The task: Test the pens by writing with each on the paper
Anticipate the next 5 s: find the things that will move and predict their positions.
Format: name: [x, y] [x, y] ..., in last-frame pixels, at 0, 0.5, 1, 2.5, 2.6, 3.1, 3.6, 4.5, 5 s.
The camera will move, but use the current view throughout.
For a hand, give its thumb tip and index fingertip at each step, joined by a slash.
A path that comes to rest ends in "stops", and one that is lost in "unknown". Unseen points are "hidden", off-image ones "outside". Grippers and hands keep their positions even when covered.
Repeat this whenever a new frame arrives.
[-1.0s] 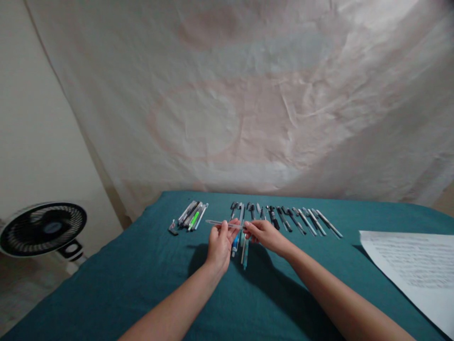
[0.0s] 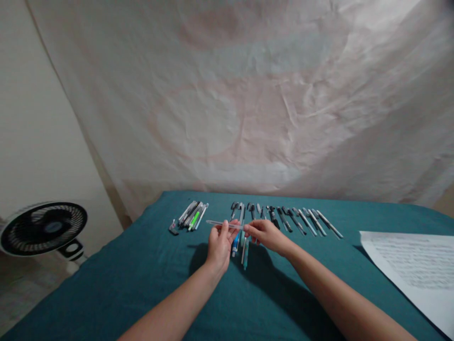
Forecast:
thin ink refill: hidden hidden hidden hidden hidden hidden [262, 236] [259, 257] [260, 261]
right hand: [245, 228]/[245, 236] [245, 227]/[246, 238] [245, 227]/[246, 237] [251, 240]/[256, 239] [248, 238]/[249, 233] [253, 239]/[250, 236] [282, 243]/[280, 248] [267, 266]/[258, 249] [257, 241]/[258, 244]

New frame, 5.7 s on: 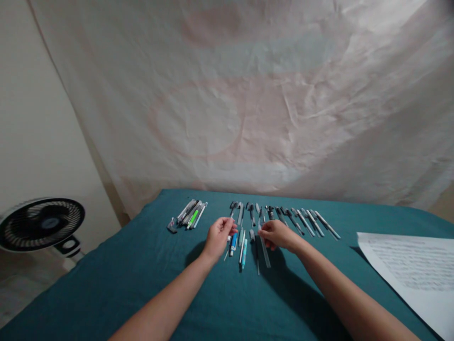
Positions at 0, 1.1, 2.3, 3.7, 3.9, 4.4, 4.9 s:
white and pale blue pen: [201, 214] [204, 207] [282, 271] [278, 271] [278, 270] [284, 268] [285, 255]
small clear pen cap: hidden hidden [277, 238] [264, 232] stops
left hand: [234, 221]/[235, 223] [206, 215]/[206, 212] [281, 236]/[286, 245] [276, 243]/[279, 250] [276, 241]/[280, 248] [283, 242]/[286, 249] [285, 246]/[289, 253]
right hand: [258, 233]/[262, 238] [262, 252]/[264, 257] [281, 229]/[278, 238] [264, 227]/[265, 230] [268, 224]/[269, 231] [278, 233]/[281, 243] [287, 227]/[281, 231]

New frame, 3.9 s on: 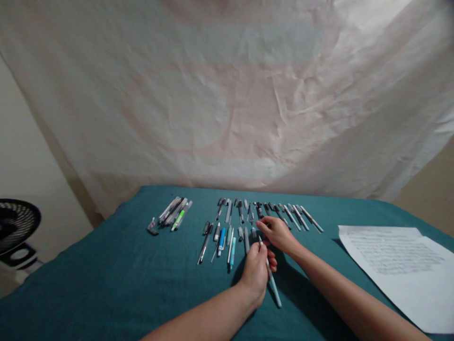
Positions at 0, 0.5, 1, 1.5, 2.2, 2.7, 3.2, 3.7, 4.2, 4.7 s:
white and pale blue pen: [270, 275] [276, 272] [276, 257] [276, 257] [276, 257] [274, 257] [274, 256] [269, 252] [267, 251] [266, 249]
left hand: [266, 241]/[270, 247] [273, 242]/[277, 248] [275, 246]/[279, 252] [276, 245]/[280, 252] [275, 245]/[279, 252] [274, 244]/[279, 253] [275, 244]/[279, 251] [268, 243]/[274, 249] [269, 245]/[273, 251] [265, 244]/[272, 249]
right hand: [258, 223]/[259, 229] [269, 233]/[271, 242] [277, 226]/[271, 229] [277, 226]/[274, 231] [279, 221]/[270, 226] [276, 227]/[270, 231] [276, 226]/[273, 231] [266, 242]/[260, 239] [260, 244]/[257, 243] [265, 227]/[264, 235]

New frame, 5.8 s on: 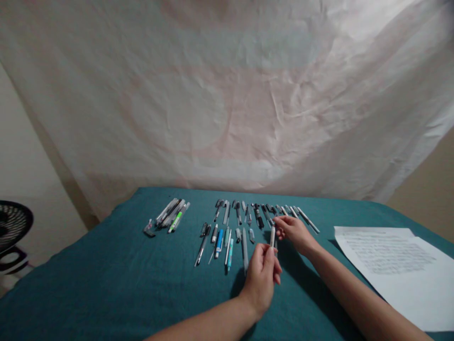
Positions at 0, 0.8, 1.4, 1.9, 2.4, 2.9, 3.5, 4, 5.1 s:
white and pale blue pen: [272, 246] [266, 247] [272, 249] [261, 256] stops
frosted grey pen: hidden hidden hidden hidden hidden [192, 207] [256, 237] [274, 243] [275, 243]
neon green pen: [176, 221] [176, 221] [176, 221] [176, 221] [176, 221] [176, 221] [176, 221] [180, 214] [191, 213]
left hand: [273, 248]/[277, 254] [267, 244]/[271, 252] [250, 226]/[248, 221] [199, 213]/[198, 211] [185, 215]/[181, 212] [192, 211]/[192, 211] [250, 230]/[249, 229] [181, 214]/[171, 208] [194, 222]/[191, 210]
right hand: [274, 219]/[275, 223] [268, 229]/[267, 238] [268, 226]/[271, 234] [260, 236]/[261, 241] [260, 239]/[261, 242] [261, 236]/[261, 240] [272, 221]/[267, 225] [277, 217]/[273, 222] [278, 217]/[274, 222]

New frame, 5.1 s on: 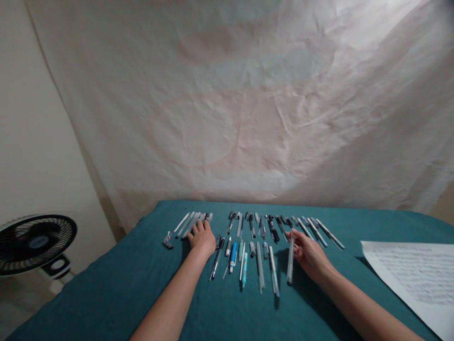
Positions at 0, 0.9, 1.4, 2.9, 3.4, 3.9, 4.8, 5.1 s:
frosted grey pen: [291, 258] [291, 258] [290, 259] [269, 274] [269, 273] [263, 261] stops
frosted pen cap: hidden hidden hidden [279, 242] [282, 237] [281, 251] stops
left hand: [210, 234]/[206, 222] [209, 226]/[205, 224] [207, 224]/[211, 220] [282, 242]/[283, 251] [278, 239]/[285, 249] [268, 238]/[272, 238] stops
right hand: [292, 230]/[288, 235] [291, 232]/[288, 236] [290, 232]/[287, 235] [280, 238]/[278, 248] [287, 230]/[281, 236] [281, 246]/[281, 247] [282, 241]/[280, 242] outside

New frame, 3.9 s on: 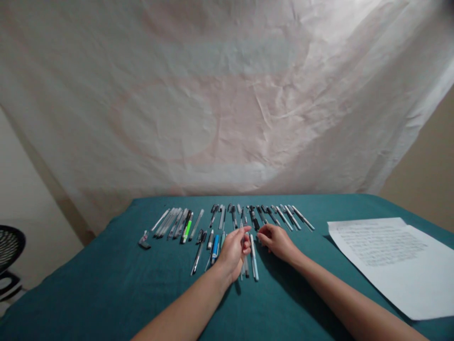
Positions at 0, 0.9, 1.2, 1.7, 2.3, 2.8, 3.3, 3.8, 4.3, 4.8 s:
frosted grey pen: [241, 251] [242, 250] [242, 250] [244, 247] [237, 234] [240, 235] [241, 225] stops
left hand: [246, 228]/[250, 228] [245, 228]/[249, 228] [245, 227]/[249, 227] [247, 228]/[251, 226] [231, 218]/[233, 217] [229, 218]/[230, 218] [246, 228]/[244, 224] [246, 227]/[244, 225] stops
right hand: [258, 235]/[259, 236] [259, 231]/[257, 231] outside unknown

